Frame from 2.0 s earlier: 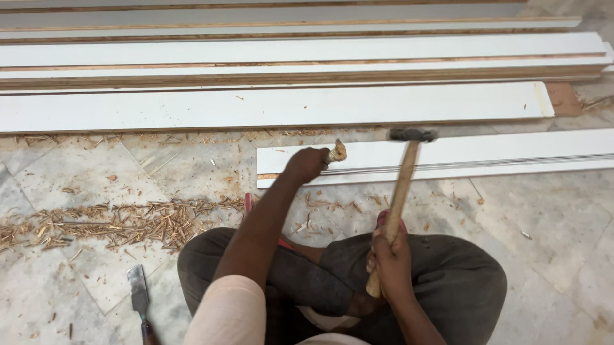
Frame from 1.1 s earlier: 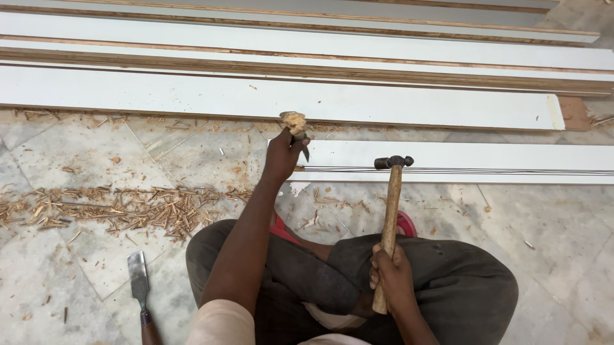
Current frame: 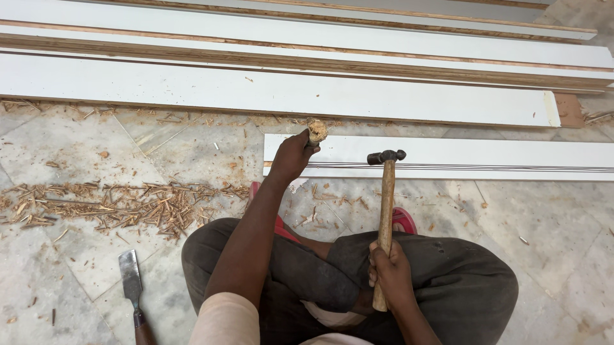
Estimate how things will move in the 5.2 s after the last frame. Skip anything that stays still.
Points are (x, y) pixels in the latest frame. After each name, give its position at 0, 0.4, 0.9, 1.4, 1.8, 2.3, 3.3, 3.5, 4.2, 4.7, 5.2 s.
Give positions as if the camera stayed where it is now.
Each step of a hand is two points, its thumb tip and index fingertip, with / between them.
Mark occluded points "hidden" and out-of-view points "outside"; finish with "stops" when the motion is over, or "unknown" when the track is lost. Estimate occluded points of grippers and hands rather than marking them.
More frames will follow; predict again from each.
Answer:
ball-peen hammer with wooden handle: (386, 217) (441, 151) (431, 167) (419, 194) (410, 197) (438, 194) (395, 209) (381, 211) stops
narrow chisel with frayed pale handle: (310, 143) (317, 145) (321, 149) (328, 156) (325, 160) (329, 160) (321, 163) (310, 152) (303, 134) (312, 140) (314, 141)
left hand: (318, 146)/(313, 139) (324, 148)/(317, 143) (327, 153)/(321, 147) (328, 158)/(331, 156) (328, 161)/(334, 158) (333, 164)/(336, 163) (327, 166)/(329, 165) (310, 152)/(313, 149) (314, 140)/(310, 130) (321, 145)/(318, 136) (322, 146)/(319, 136)
right hand: (373, 245)/(373, 249) (405, 217)/(406, 218) (406, 215)/(406, 215) (399, 225)/(400, 230) (395, 232)/(395, 232) (406, 230)/(406, 229) (374, 234)/(376, 234) (372, 233)/(373, 234) (368, 237)/(370, 243) stops

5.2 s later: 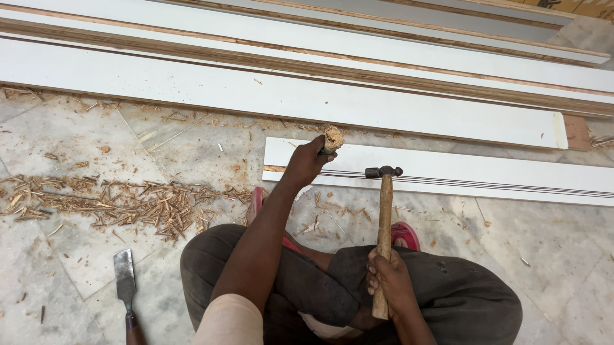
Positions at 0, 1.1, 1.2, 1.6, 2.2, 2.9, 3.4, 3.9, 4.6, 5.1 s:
ball-peen hammer with wooden handle: (385, 229) (410, 192) (526, 153) (392, 214) (474, 178) (411, 224) (405, 224) (525, 187) (375, 211) (376, 212)
narrow chisel with frayed pale handle: (323, 150) (328, 153) (329, 151) (323, 160) (313, 146) (318, 148) (320, 152) (333, 160) stops
left hand: (332, 155)/(329, 145) (333, 156)/(331, 147) (334, 156)/(329, 149) (331, 159)/(326, 150) (321, 153)/(319, 148) (325, 154)/(324, 147) (330, 156)/(325, 146) (337, 166)/(333, 157) (331, 164)/(327, 153) (332, 166)/(329, 161)
right hand: (372, 251)/(373, 258) (409, 243)/(410, 236) (475, 246)/(478, 237) (386, 246)/(388, 243) (423, 237)/(427, 237) (391, 259)/(392, 259) (388, 260)/(390, 257) (427, 242)/(434, 244) (373, 241)/(377, 240) (372, 246)/(375, 246)

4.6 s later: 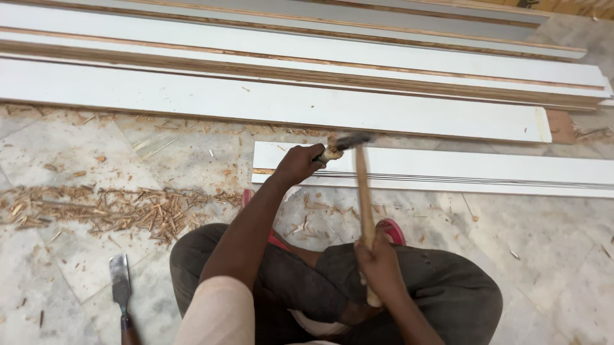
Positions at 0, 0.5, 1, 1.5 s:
ball-peen hammer with wooden handle: (366, 206) (369, 208) (373, 212) (376, 220)
left hand: (325, 164)/(320, 154) (326, 167)/(323, 163) (325, 173)/(325, 167) (322, 176)/(321, 170)

